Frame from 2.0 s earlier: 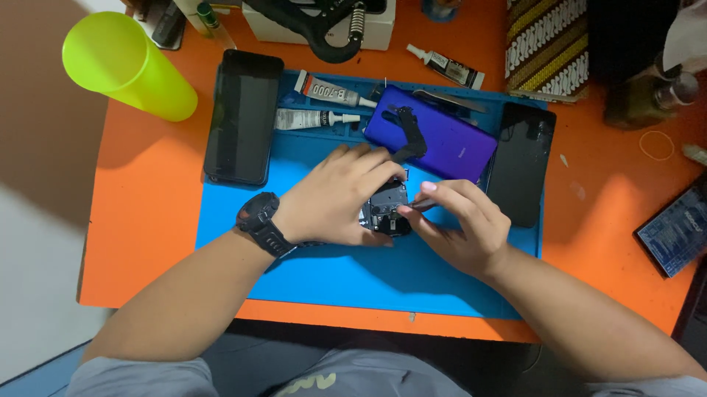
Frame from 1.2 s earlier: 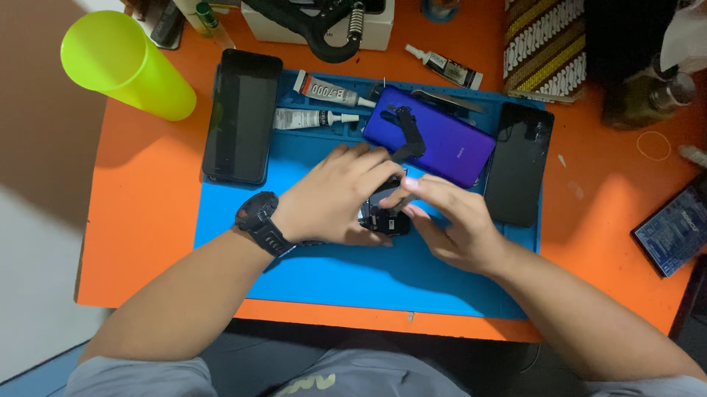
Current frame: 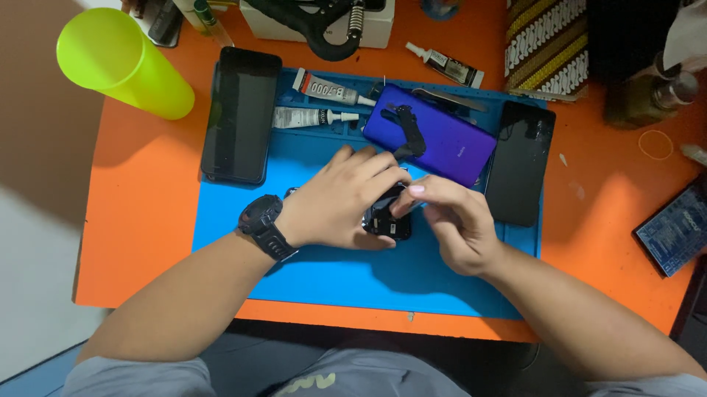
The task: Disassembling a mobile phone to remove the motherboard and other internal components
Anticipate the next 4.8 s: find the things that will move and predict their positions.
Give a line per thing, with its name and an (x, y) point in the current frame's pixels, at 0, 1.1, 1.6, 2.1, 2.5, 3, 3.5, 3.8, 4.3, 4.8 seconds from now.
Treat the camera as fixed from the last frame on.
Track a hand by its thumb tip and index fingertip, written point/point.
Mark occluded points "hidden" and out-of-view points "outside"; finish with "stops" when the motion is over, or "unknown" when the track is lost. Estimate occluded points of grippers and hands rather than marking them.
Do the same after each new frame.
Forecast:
metal precision screwdriver with blue cap: (408, 206) (439, 178) (409, 187) (432, 166) (439, 188) (430, 211) (429, 223) (419, 218) (424, 214) (418, 211)
left hand: (391, 249)/(400, 185) (392, 251)/(399, 182) (386, 249)/(405, 166) (389, 250)/(407, 165) (383, 247)/(408, 170) (364, 244)/(405, 177) stops
right hand: (412, 209)/(404, 194) (428, 185)/(464, 126) (405, 188)/(434, 145) (429, 162)/(465, 123) (426, 192)/(471, 159) (416, 218)/(445, 198) (414, 234)/(429, 219) (412, 231)/(430, 207) (427, 220)/(437, 208) (422, 215)/(434, 196)

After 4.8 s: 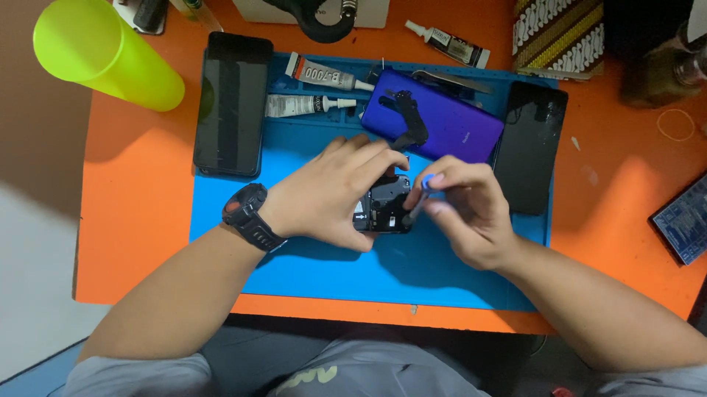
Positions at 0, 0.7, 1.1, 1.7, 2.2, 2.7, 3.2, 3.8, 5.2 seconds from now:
metal precision screwdriver with blue cap: (419, 202) (418, 188) (420, 191) (418, 191) (422, 192) (424, 191) (506, 175) (496, 172) (416, 214)
left hand: (365, 237)/(402, 166) (368, 235)/(404, 164) (367, 236)/(402, 163) (368, 234)/(401, 165) (368, 235)/(401, 165) (370, 235)/(401, 168) (437, 244)/(434, 251) (456, 264)/(443, 273) (367, 238)/(404, 179)
right hand: (423, 206)/(436, 186) (412, 180)/(429, 137) (410, 180)/(426, 144) (414, 178)/(432, 143) (415, 174)/(432, 144) (419, 174)/(442, 147) (533, 139)/(533, 138) (525, 137)/(527, 134) (387, 212)/(435, 223)

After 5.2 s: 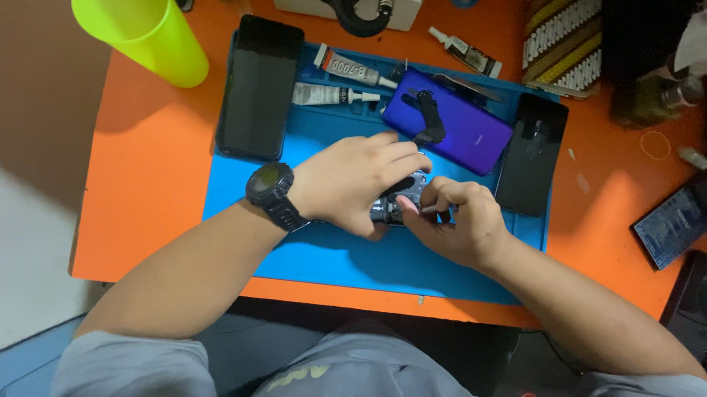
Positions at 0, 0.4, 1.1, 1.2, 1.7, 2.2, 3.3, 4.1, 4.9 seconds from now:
metal precision screwdriver with blue cap: (431, 208) (431, 211) (418, 219) (417, 220) (411, 224) (421, 219) (451, 191) (442, 207) (432, 215)
left hand: (382, 229)/(423, 174) (380, 227)/(422, 176) (381, 228)/(421, 175) (380, 228)/(422, 175) (388, 232)/(422, 176) (386, 229)/(424, 175) (388, 230)/(423, 176) (417, 188)/(426, 171) (416, 187)/(426, 169)
right hand: (403, 205)/(450, 217) (407, 207)/(446, 210) (398, 215)/(429, 230) (398, 216)/(432, 231) (401, 226)/(430, 232) (419, 225)/(440, 226) (440, 184)/(470, 181) (439, 194)/(467, 202) (417, 208)/(435, 214)

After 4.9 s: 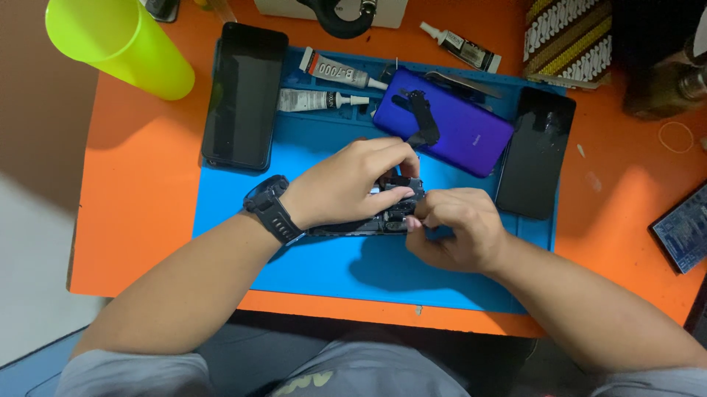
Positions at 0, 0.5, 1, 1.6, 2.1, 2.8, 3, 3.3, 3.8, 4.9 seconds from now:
metal precision screwdriver with blue cap: (423, 223) (415, 225) (419, 223) (415, 210) (427, 216) (430, 226) (432, 222) (472, 229) (463, 232) (431, 232)
left hand: (408, 193)/(417, 174) (408, 194)/(415, 177) (408, 194)/(416, 175) (407, 192)/(412, 171) (407, 194)/(410, 173) (407, 195)/(409, 178) (408, 197)/(410, 180) (410, 202)/(412, 182) (410, 205)/(413, 182) (411, 211)/(422, 190)
right hand: (408, 215)/(426, 222) (402, 226)/(423, 235) (406, 222)/(422, 226) (404, 214)/(432, 210) (421, 223)/(417, 225) (422, 230)/(411, 228) (422, 224)/(413, 223) (457, 229)/(456, 226) (455, 232)/(457, 229) (441, 236)/(444, 229)

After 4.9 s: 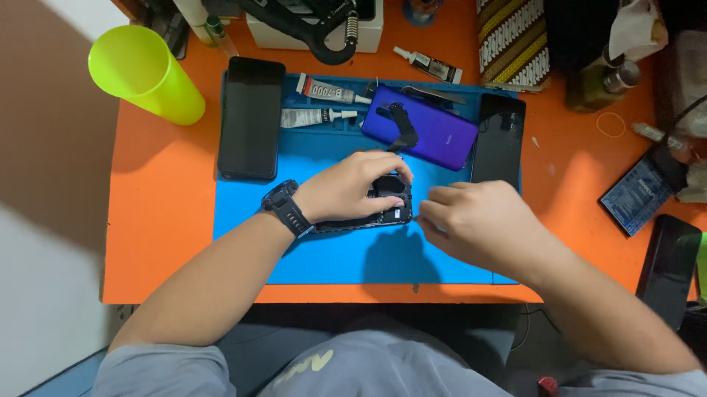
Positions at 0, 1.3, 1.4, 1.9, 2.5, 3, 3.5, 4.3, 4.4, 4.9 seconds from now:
metal precision screwdriver with blue cap: (420, 218) (405, 219) (405, 219) hidden hidden hidden hidden hidden hidden hidden
left hand: (401, 202)/(409, 184) (399, 199)/(406, 173) (398, 200)/(405, 174) (395, 195)/(404, 174) (398, 178)/(406, 172) stops
right hand: (428, 221)/(430, 215) (429, 225)/(422, 222) (427, 224)/(420, 223) (414, 221)/(409, 219) (402, 220)/(403, 216) stops

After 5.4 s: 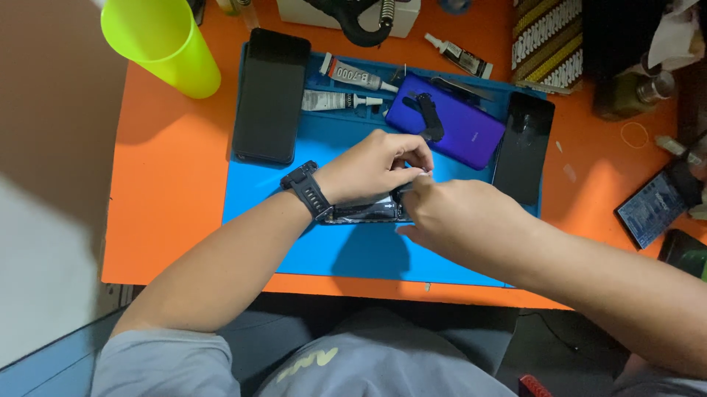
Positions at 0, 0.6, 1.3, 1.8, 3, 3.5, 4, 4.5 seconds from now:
metal precision screwdriver with blue cap: hidden hidden (469, 155) (465, 164) (450, 177) (467, 171) (463, 217) (451, 223)
black plastic motherboard cover: (403, 192) (408, 188) (419, 174) (411, 154) (412, 154) (371, 130) (375, 126) hidden
left hand: (423, 174)/(431, 166) (422, 172)/(432, 168) (422, 146)/(428, 131) (411, 126)/(412, 111) (414, 128)/(416, 115) (382, 100)/(389, 94) (385, 125)/(389, 119) (388, 143)/(391, 148)
right hand: (434, 212)/(425, 215) (438, 216)/(403, 211) (459, 162)/(455, 151) (462, 163)/(452, 162) (439, 175)/(429, 172) (458, 171)/(453, 166) (463, 225)/(459, 217) (454, 227)/(444, 223)

